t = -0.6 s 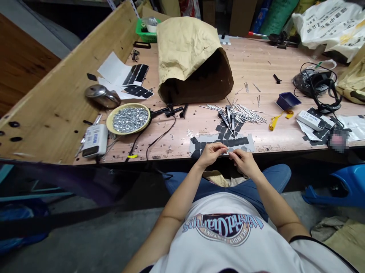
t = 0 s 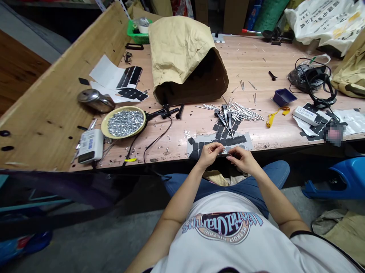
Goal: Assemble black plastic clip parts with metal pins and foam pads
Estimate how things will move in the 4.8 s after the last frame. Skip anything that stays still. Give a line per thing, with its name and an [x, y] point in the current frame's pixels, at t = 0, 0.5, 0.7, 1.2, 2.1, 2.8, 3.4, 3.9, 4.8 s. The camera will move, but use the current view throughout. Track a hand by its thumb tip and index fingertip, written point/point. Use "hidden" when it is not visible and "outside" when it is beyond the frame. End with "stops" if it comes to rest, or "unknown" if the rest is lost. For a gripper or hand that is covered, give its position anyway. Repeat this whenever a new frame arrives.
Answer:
black clip with metal pin: [226, 153] [226, 153] [237, 143] [237, 144] [219, 142] [244, 143] [246, 141] [225, 149] hidden
left hand: [225, 147]/[224, 150] [224, 146]/[223, 144] [204, 131]/[205, 132] [195, 134]/[194, 135] [215, 139]/[208, 131] [220, 141]/[216, 132] [213, 137]/[212, 134] [216, 138]/[216, 137] [195, 135]/[196, 136]
right hand: [226, 157]/[227, 155] [227, 153]/[227, 155] [235, 144]/[235, 146] [236, 145]/[236, 147] [220, 145]/[219, 148] [239, 147]/[236, 144] [237, 147]/[233, 145] [228, 151]/[222, 148] [232, 130]/[230, 134]

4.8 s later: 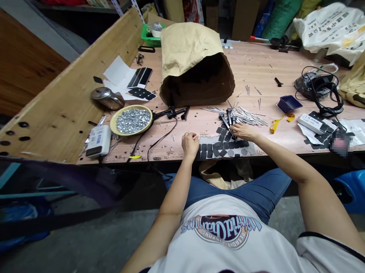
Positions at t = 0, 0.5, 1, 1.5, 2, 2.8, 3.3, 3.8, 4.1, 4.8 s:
black clip with metal pin: [234, 124] [227, 132] [218, 139] [220, 146] [230, 150] [233, 152] [228, 156] hidden hidden hidden
black clip with metal pin: [225, 121] [225, 121] [225, 121] [225, 121] [225, 121] [225, 121] [225, 121] [224, 121] [222, 120] [211, 138]
left hand: [198, 137]/[199, 138] [204, 131]/[201, 133] [212, 136]/[206, 131] [218, 143]/[214, 130] [226, 148]/[226, 136] [216, 141]/[216, 137] [213, 140]/[213, 137] [189, 135]/[190, 134] [196, 137]/[197, 137] [208, 132]/[202, 130]
right hand: [235, 134]/[233, 137] [229, 135]/[221, 135] [223, 142]/[221, 144] [221, 146]/[223, 152] [235, 149]/[234, 152] [240, 151]/[236, 154] [228, 158]/[225, 161] [229, 132]/[228, 136] [227, 131]/[224, 136] [215, 138]/[216, 142]

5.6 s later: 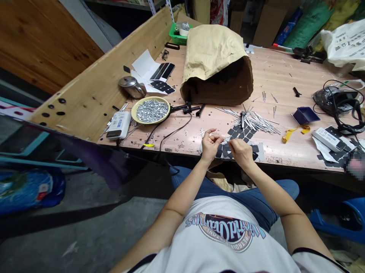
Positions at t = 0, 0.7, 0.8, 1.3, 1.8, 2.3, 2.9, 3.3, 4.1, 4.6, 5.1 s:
black clip with metal pin: [227, 143] [231, 146] [235, 150] [236, 157] [246, 156] hidden hidden hidden hidden hidden hidden
black clip with metal pin: [242, 120] [242, 120] [242, 120] [242, 120] [242, 120] [242, 120] [245, 121] [226, 137] [228, 142] stops
left hand: [223, 136]/[215, 130] [229, 143]/[224, 134] [232, 145]/[227, 136] [226, 142]/[222, 134] [223, 141]/[221, 135] [203, 137]/[203, 134] [205, 129]/[206, 130] [219, 132]/[214, 128] [225, 139]/[218, 130] [226, 141]/[219, 128] [227, 141]/[225, 143]
right hand: [228, 142]/[229, 147] [233, 151]/[230, 147] [240, 154]/[236, 150] [246, 157]/[241, 156] [243, 159]/[238, 159] [246, 136]/[239, 136] [239, 132]/[232, 134] [225, 137]/[224, 139] [227, 143]/[228, 146] [228, 144]/[231, 147] [229, 144]/[230, 147]

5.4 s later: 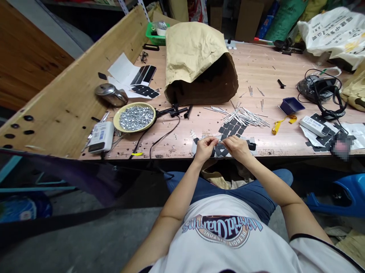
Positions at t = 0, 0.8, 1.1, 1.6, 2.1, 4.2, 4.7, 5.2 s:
black clip with metal pin: [221, 141] [227, 150] [248, 146] [243, 146] [231, 151] hidden hidden hidden
left hand: [219, 139]/[218, 142] [224, 147]/[222, 150] [222, 146]/[222, 142] [217, 140]/[217, 140] [224, 143]/[224, 145] [132, 138]/[119, 138] [145, 145]/[135, 146] [142, 143]/[142, 142]
right hand: [221, 142]/[223, 145] [231, 156]/[223, 151] [244, 152]/[239, 148] [241, 153]/[236, 150] [232, 153]/[227, 150] [208, 169]/[205, 169] [207, 170]/[204, 170] [167, 158]/[163, 153]

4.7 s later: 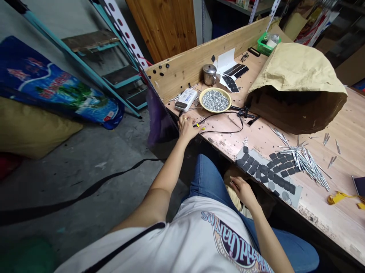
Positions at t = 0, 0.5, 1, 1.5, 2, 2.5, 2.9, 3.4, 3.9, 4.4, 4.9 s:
thin black cord: [220, 132] [218, 130] [220, 121] [222, 124] [225, 129] [229, 123] [232, 126] [228, 128] [228, 128] [228, 128] [223, 127]
left hand: [202, 127]/[196, 123] [202, 125]/[201, 124] [203, 117]/[203, 117] [206, 122]/[206, 122] [213, 126]/[215, 120] [220, 124]/[219, 125] [225, 118]/[224, 116] [214, 107]/[213, 105] [213, 106]/[210, 103] [255, 150]/[251, 138] [224, 131]/[222, 129]
right hand: [231, 183]/[227, 180] [211, 149]/[210, 143] [199, 122]/[194, 119] [237, 131]/[235, 135] [233, 137]/[229, 136] [244, 141]/[241, 139] [253, 150]/[252, 147] [270, 170]/[267, 166] [281, 182]/[277, 178] [276, 179]/[272, 176] [275, 183]/[271, 179]

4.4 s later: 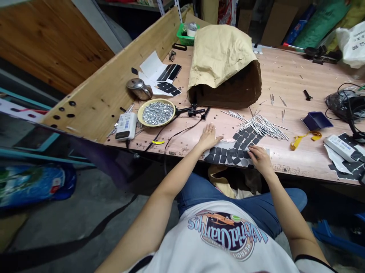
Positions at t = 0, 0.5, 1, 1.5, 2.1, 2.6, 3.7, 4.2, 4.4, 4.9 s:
thin black cord: [180, 132] [177, 131] [167, 128] [157, 123] [147, 129] [145, 128] [191, 135] stops
left hand: [221, 135]/[214, 126] [183, 133]/[182, 132] [160, 129]/[163, 130] [147, 128]/[151, 129] [123, 133]/[125, 138] [119, 134]/[121, 141] [201, 113]/[198, 111] [202, 111]/[201, 110] [195, 99]/[191, 99] [197, 114]/[198, 112]
right hand: [247, 151]/[244, 149] [248, 154]/[244, 152] [220, 148]/[218, 146] [180, 125]/[179, 123] [172, 122]/[172, 123] [192, 126]/[192, 128] [230, 131]/[229, 131] [244, 143]/[243, 143] [241, 143]/[240, 143] [232, 132]/[230, 131]

